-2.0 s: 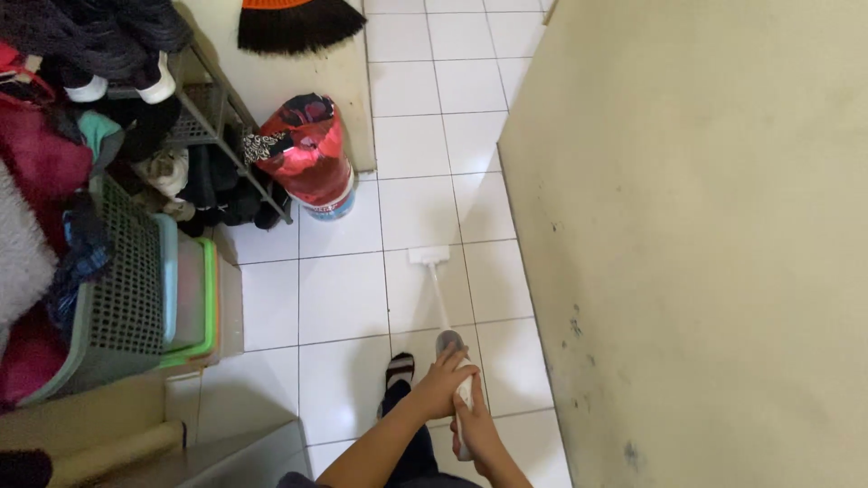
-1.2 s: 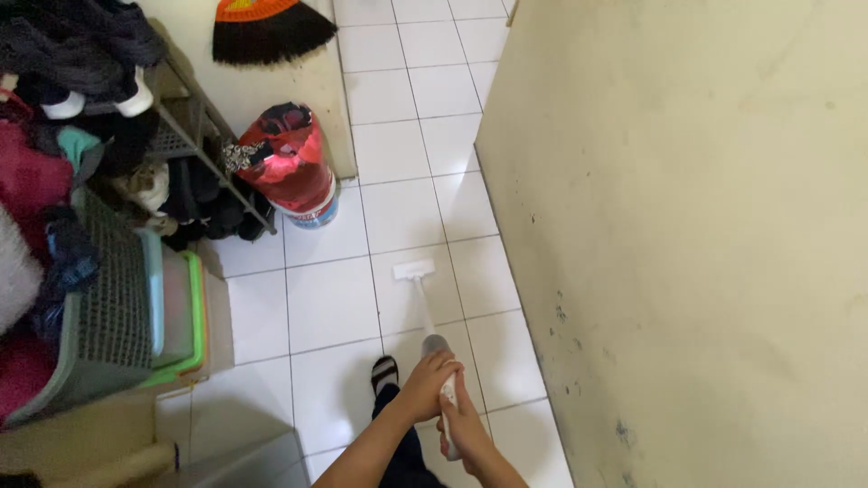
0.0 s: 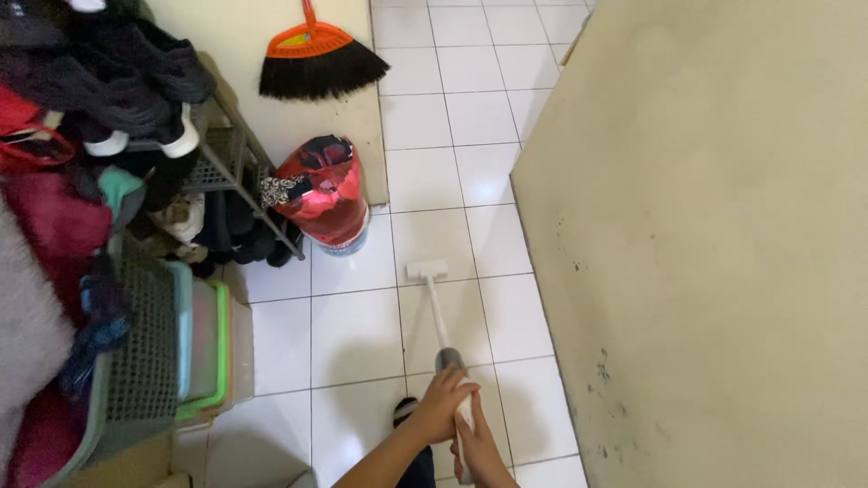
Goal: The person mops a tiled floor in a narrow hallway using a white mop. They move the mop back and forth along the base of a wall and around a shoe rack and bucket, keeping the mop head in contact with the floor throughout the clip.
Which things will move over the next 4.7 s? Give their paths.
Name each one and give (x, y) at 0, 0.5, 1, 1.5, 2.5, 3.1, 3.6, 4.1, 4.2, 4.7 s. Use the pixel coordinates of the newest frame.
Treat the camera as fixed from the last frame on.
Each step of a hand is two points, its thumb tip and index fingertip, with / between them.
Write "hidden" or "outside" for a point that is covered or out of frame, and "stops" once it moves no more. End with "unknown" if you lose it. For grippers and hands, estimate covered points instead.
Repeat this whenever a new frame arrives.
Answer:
white stick mop with grey body: (446, 352) outside (435, 420) (409, 283) (419, 436) (405, 376) (387, 284) (396, 348) (396, 370) (403, 472)
left hand: (461, 418)/(478, 386) outside outside/(471, 455) (425, 340)/(437, 313) outside/(457, 477) (417, 448)/(436, 415) (397, 341)/(416, 317) (412, 408)/(431, 381) (415, 437)/(432, 405) outside
right hand: (457, 414)/(475, 391) outside outside/(468, 458) (414, 327)/(433, 309) outside/(460, 463) (408, 446)/(437, 413) (389, 329)/(410, 314) (403, 407)/(427, 384) (407, 436)/(430, 406) outside

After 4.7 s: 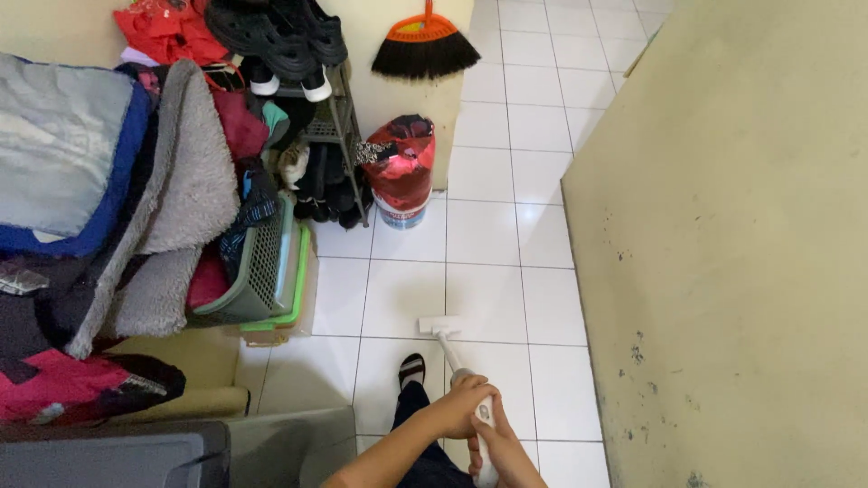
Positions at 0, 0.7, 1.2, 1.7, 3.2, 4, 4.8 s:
white stick mop with grey body: (460, 373) (458, 276) (468, 304) (456, 369) (421, 326) (374, 310) (374, 301)
left hand: (480, 433)/(497, 400) (463, 331)/(483, 308) (475, 366)/(492, 335) (479, 435)/(490, 397) (453, 372)/(460, 343) (405, 344)/(411, 319) (407, 347)/(412, 313)
right hand: (479, 418)/(500, 396) (467, 319)/(482, 302) (474, 351)/(494, 333) (477, 415)/(491, 391) (446, 367)/(461, 344) (396, 350)/(411, 334) (397, 332)/(412, 318)

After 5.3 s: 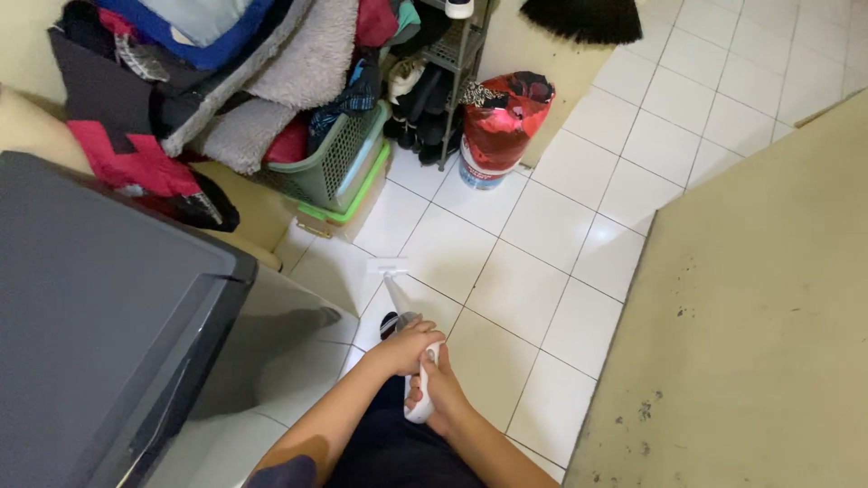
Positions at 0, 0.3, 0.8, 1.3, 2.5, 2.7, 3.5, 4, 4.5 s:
white stick mop with grey body: (407, 319) (398, 310) (411, 232) (404, 241) (447, 254) (458, 239) (410, 317) (432, 276) (466, 234)
left hand: (426, 358)/(442, 339) (413, 354)/(431, 345) (422, 284)/(435, 275) (426, 280)/(429, 286) (448, 305)/(467, 295) (465, 286)/(477, 283) (403, 361)/(425, 340) (428, 326)/(446, 306) (459, 282)/(478, 268)
right hand: (427, 350)/(430, 335) (424, 346)/(419, 344) (421, 268)/(427, 268) (413, 283)/(421, 281) (456, 297)/(460, 298) (464, 282)/(469, 281) (391, 356)/(405, 339) (416, 323)/(443, 318) (454, 274)/(472, 272)

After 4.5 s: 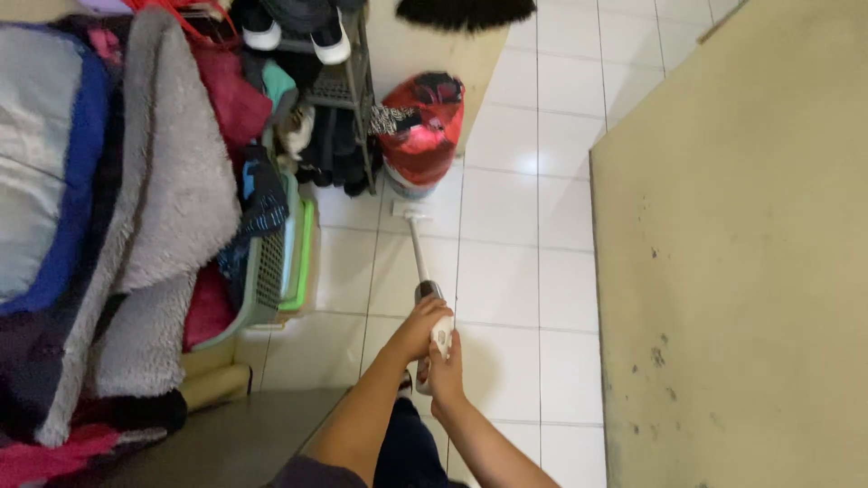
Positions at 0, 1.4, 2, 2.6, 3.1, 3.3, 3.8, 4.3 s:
white stick mop with grey body: (426, 286) (456, 322) (464, 334) (484, 448) (478, 376) (478, 334) (476, 324) (505, 446)
left hand: (439, 338)/(452, 315) (458, 373)/(474, 350) (459, 393)/(482, 366) outside/(504, 460) (491, 410)/(497, 405) (472, 390)/(492, 361) (475, 383)/(492, 354) outside/(528, 463)
right hand: (434, 344)/(449, 326) (454, 391)/(470, 364) (463, 410)/(478, 382) outside/(507, 480) (474, 453)/(493, 419) (475, 403)/(492, 377) (472, 396)/(493, 368) outside

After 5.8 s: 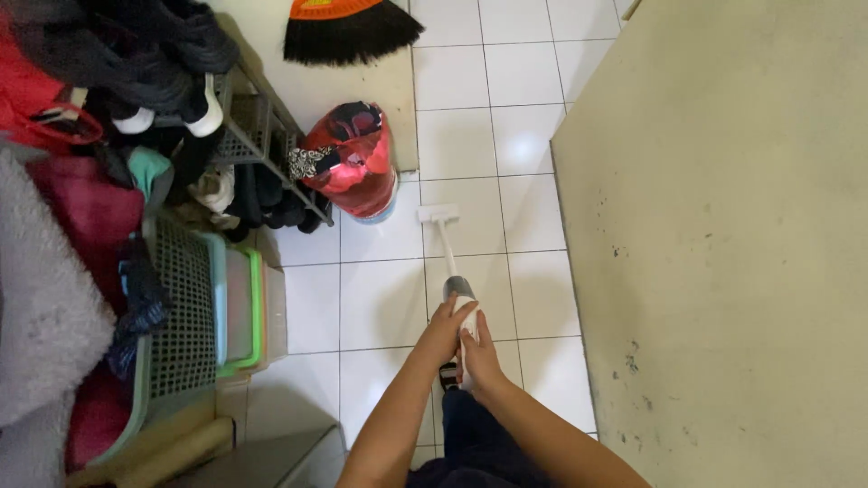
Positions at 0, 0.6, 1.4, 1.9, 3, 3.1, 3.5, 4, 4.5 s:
white stick mop with grey body: (456, 282) (468, 360) (468, 443) (470, 296) (488, 462) (489, 462) (490, 384) (489, 282) (506, 366)
left hand: (459, 336)/(477, 302) (470, 422)/(489, 383) outside/(494, 457) (481, 352)/(493, 318) outside/(522, 476) outside/(524, 474) (502, 456)/(513, 410) (498, 340)/(509, 309) (522, 429)/(531, 388)
right hand: (467, 327)/(483, 312) (483, 430)/(495, 395) outside/(495, 467) (483, 354)/(501, 328) outside/(531, 485) outside/(532, 485) (501, 468)/(522, 427) (499, 347)/(516, 327) (546, 426)/(537, 404)

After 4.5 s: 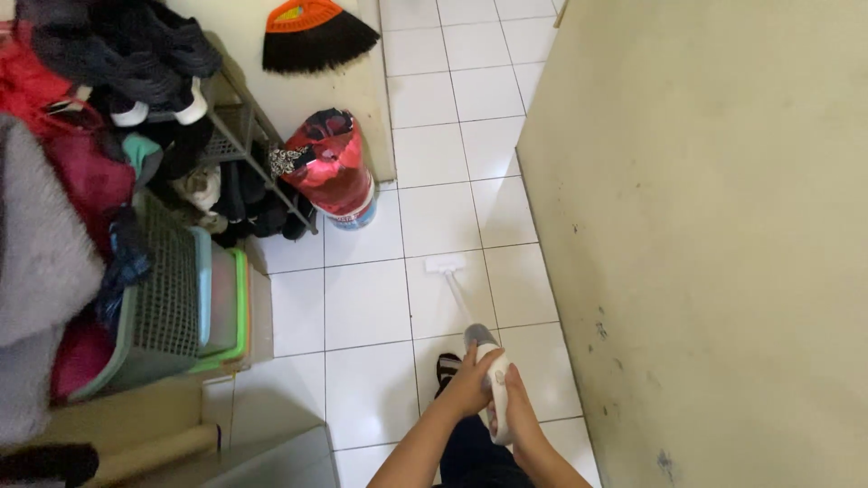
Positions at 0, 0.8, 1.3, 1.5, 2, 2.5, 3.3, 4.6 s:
white stick mop with grey body: (476, 329) (497, 376) (478, 276) (477, 265) (499, 355) (518, 403) (496, 255) (532, 363)
left hand: (496, 390)/(502, 350) (510, 448)/(518, 392) (484, 332)/(496, 296) (480, 323)/(493, 285) (513, 425)/(515, 380) (531, 448)/(543, 418) (505, 305)/(513, 276) (547, 424)/(556, 379)
right hand: (513, 374)/(506, 362) (517, 453)/(528, 409) (492, 329)/(503, 311) (489, 319)/(502, 302) (502, 429)/(520, 390) (531, 481)/(544, 428) (505, 320)/(520, 296) (546, 446)/(560, 400)

